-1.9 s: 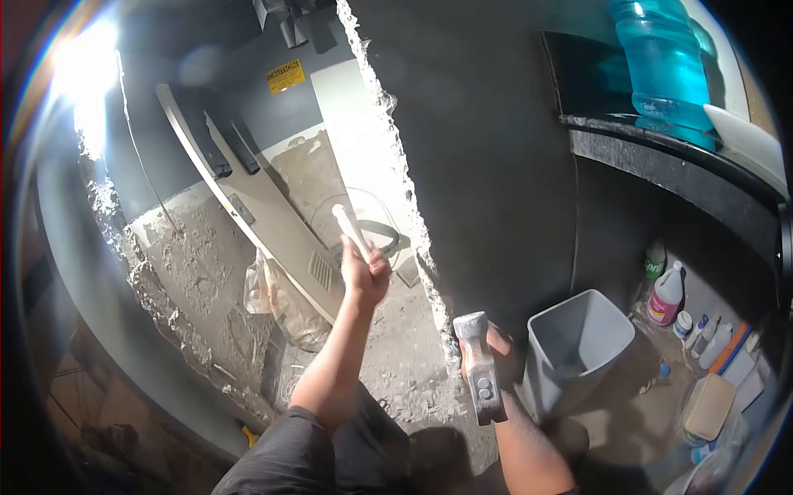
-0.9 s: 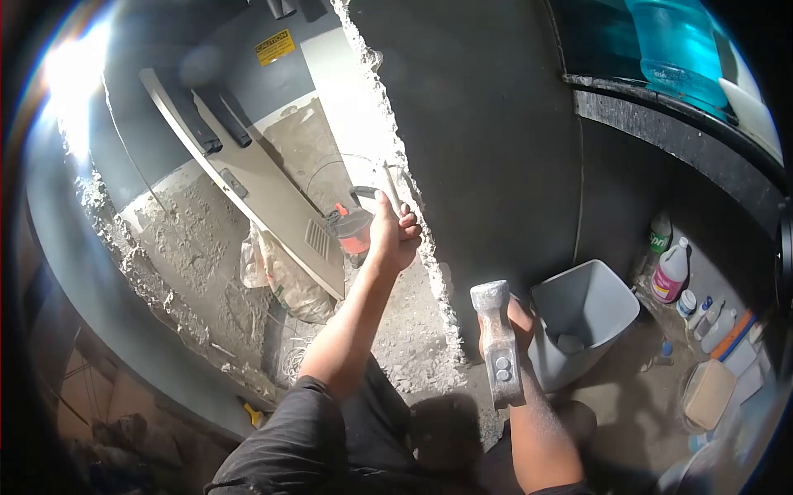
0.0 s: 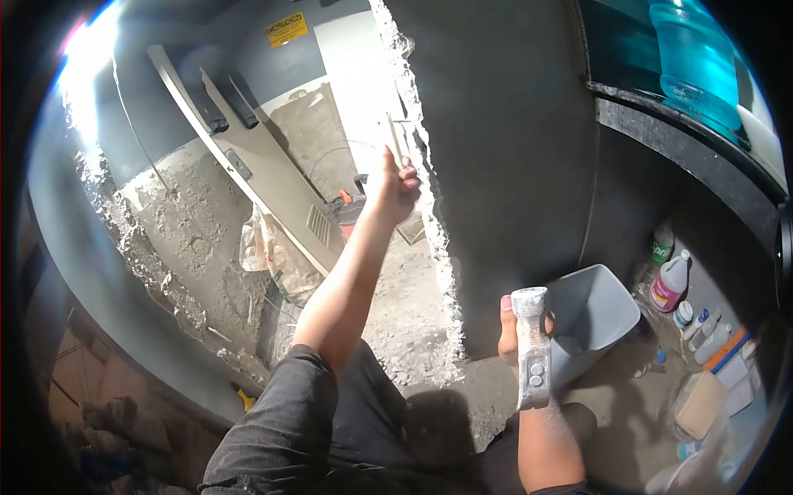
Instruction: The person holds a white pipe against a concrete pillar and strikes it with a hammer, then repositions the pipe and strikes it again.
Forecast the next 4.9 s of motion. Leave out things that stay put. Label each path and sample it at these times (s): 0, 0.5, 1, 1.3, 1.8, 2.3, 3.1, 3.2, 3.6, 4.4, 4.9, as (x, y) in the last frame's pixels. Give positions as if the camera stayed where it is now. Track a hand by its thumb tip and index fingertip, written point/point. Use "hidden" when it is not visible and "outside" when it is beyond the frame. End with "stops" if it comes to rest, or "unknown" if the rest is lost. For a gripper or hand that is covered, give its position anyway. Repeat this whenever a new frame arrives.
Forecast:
short white pipe with nail: (393, 145) (400, 154) (410, 160) (390, 171) (360, 165) (386, 169) (370, 168) (351, 196) (365, 242) (391, 258) (407, 252)
claw hammer with wooden handle: (532, 345) (543, 343) (522, 347) (514, 357) (511, 363) (500, 348) (489, 346) (495, 341) (483, 310) (467, 291) (479, 309)
left hand: (381, 143)/(407, 162) (397, 165)/(419, 186) (405, 167)/(420, 194) (381, 173)/(409, 193) (350, 170)/(382, 186) (380, 179)/(408, 202) (361, 181)/(394, 196) (340, 203)/(370, 205) (366, 250)/(375, 262) (390, 267)/(387, 280) (406, 266)/(405, 258)
right hand: (504, 306)/(506, 312) (518, 298)/(517, 306) (511, 298)/(519, 312) (514, 303)/(524, 324) (501, 311)/(510, 326) (475, 308)/(488, 320) (466, 315)/(479, 324) (470, 316)/(482, 326) (464, 318)/(469, 332) (443, 300)/(447, 313) (450, 316)/(452, 331)

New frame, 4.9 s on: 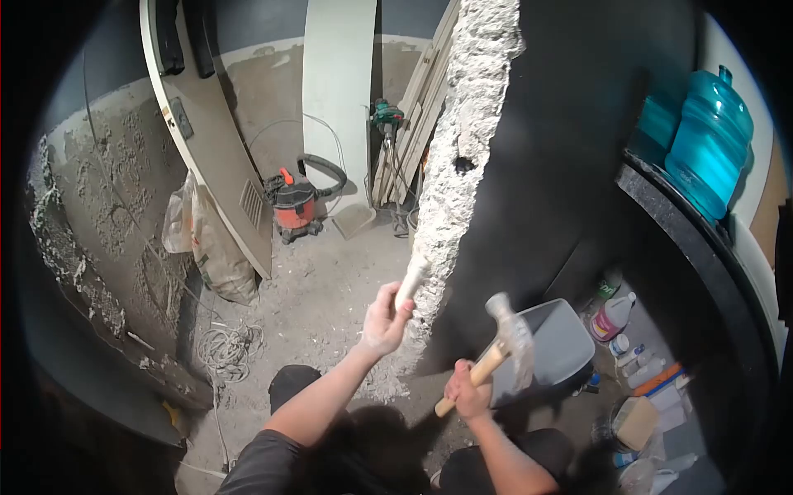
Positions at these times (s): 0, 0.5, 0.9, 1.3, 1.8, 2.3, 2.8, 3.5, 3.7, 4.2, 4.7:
short white pipe with nail: (410, 282) (452, 273) (452, 274) (450, 273) (449, 272) (449, 271) (450, 270) (448, 271) (437, 268) (353, 254) (312, 326)
claw hammer with wooden handle: (492, 356) (510, 363) (513, 409) (502, 379) (475, 325) (470, 333) (473, 346) (500, 353) (471, 324) (488, 337) (475, 312)
left hand: (410, 301)/(405, 287) (445, 293)/(441, 279) (445, 290)/(439, 290) (445, 291)/(438, 289) (445, 291)/(438, 293) (444, 291)/(436, 291) (444, 291)/(437, 287) (443, 289)/(433, 291) (436, 287)/(425, 290) (344, 256)/(368, 266) (319, 335)/(305, 337)
right hand: (460, 362)/(459, 376) (476, 363)/(482, 375) (476, 370)/(475, 372) (477, 353)/(476, 359) (455, 349)/(459, 341) (452, 354)/(460, 347) (453, 356)/(456, 345) (468, 344)/(467, 358) (451, 343)/(464, 354) (460, 355)/(465, 369) (475, 331)/(468, 348)

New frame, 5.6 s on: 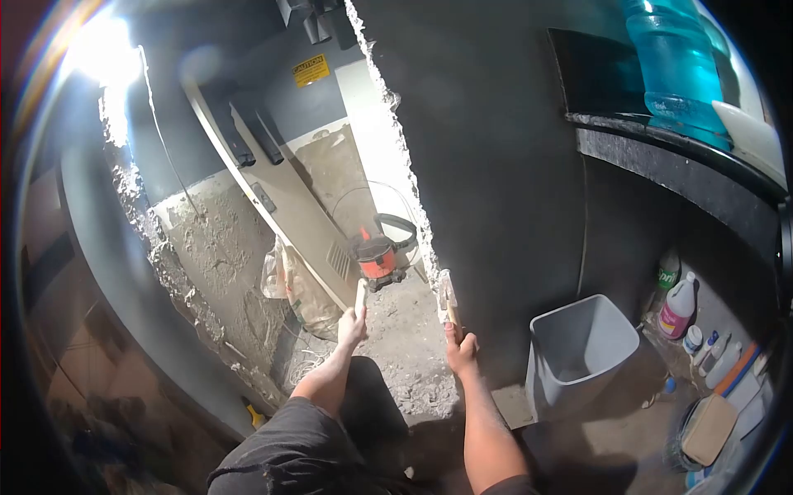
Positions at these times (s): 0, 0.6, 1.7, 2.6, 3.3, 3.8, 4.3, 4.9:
short white pipe with nail: (361, 301) (368, 192) (404, 250) (421, 289) (429, 286) (432, 279) stops
claw hammer with wooden handle: (450, 309) (454, 312) (458, 319) (449, 326) (456, 329) (460, 362) (465, 355) (466, 322)
left hand: (363, 307)/(361, 318) (375, 200)/(376, 207) (403, 263)/(408, 265) (413, 300)/(415, 301) (421, 298)/(426, 290) (425, 293)/(428, 291) stops
right hand: (445, 325)/(456, 341) (449, 326)/(460, 344) (440, 331)/(458, 349) (432, 342)/(437, 354) (437, 343)/(443, 348) (436, 362)/(442, 348) (433, 357)/(441, 353) (447, 341)/(450, 355)

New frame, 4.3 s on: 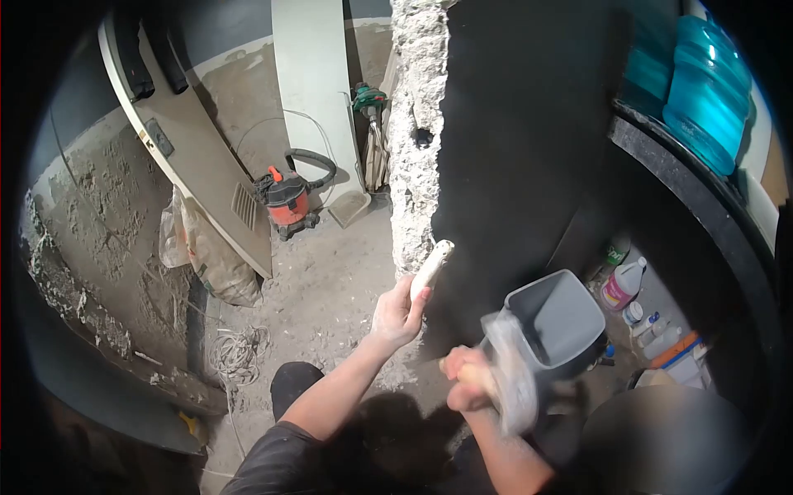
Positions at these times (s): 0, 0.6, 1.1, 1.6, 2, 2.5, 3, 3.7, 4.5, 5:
short white pipe with nail: (430, 269) (427, 269) (426, 269) (426, 269) (423, 268) (436, 278) (427, 267) (414, 257) (429, 277) (436, 276)
claw hammer with wooden handle: (494, 377) (472, 323) (491, 370) (500, 402) (501, 390) (508, 401) (519, 378) (463, 320) (508, 393) (510, 401)
right hand: (457, 386)/(454, 372) (454, 351)/(449, 362) (444, 380)/(444, 366) (468, 397)/(455, 380) (475, 397)/(464, 376) (489, 423)/(467, 373) (497, 399)/(472, 364) (451, 345)/(444, 355) (486, 416)/(462, 374) (486, 415)/(467, 378)

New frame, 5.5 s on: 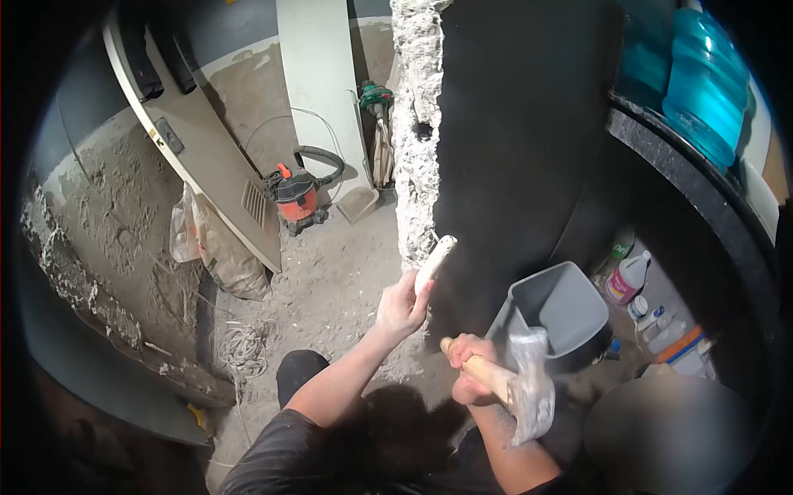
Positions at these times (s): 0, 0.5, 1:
claw hammer with wooden handle: (506, 381) (495, 377) (474, 342)
right hand: (476, 380)/(460, 360) (475, 380)/(459, 360) (449, 354)/(448, 346)

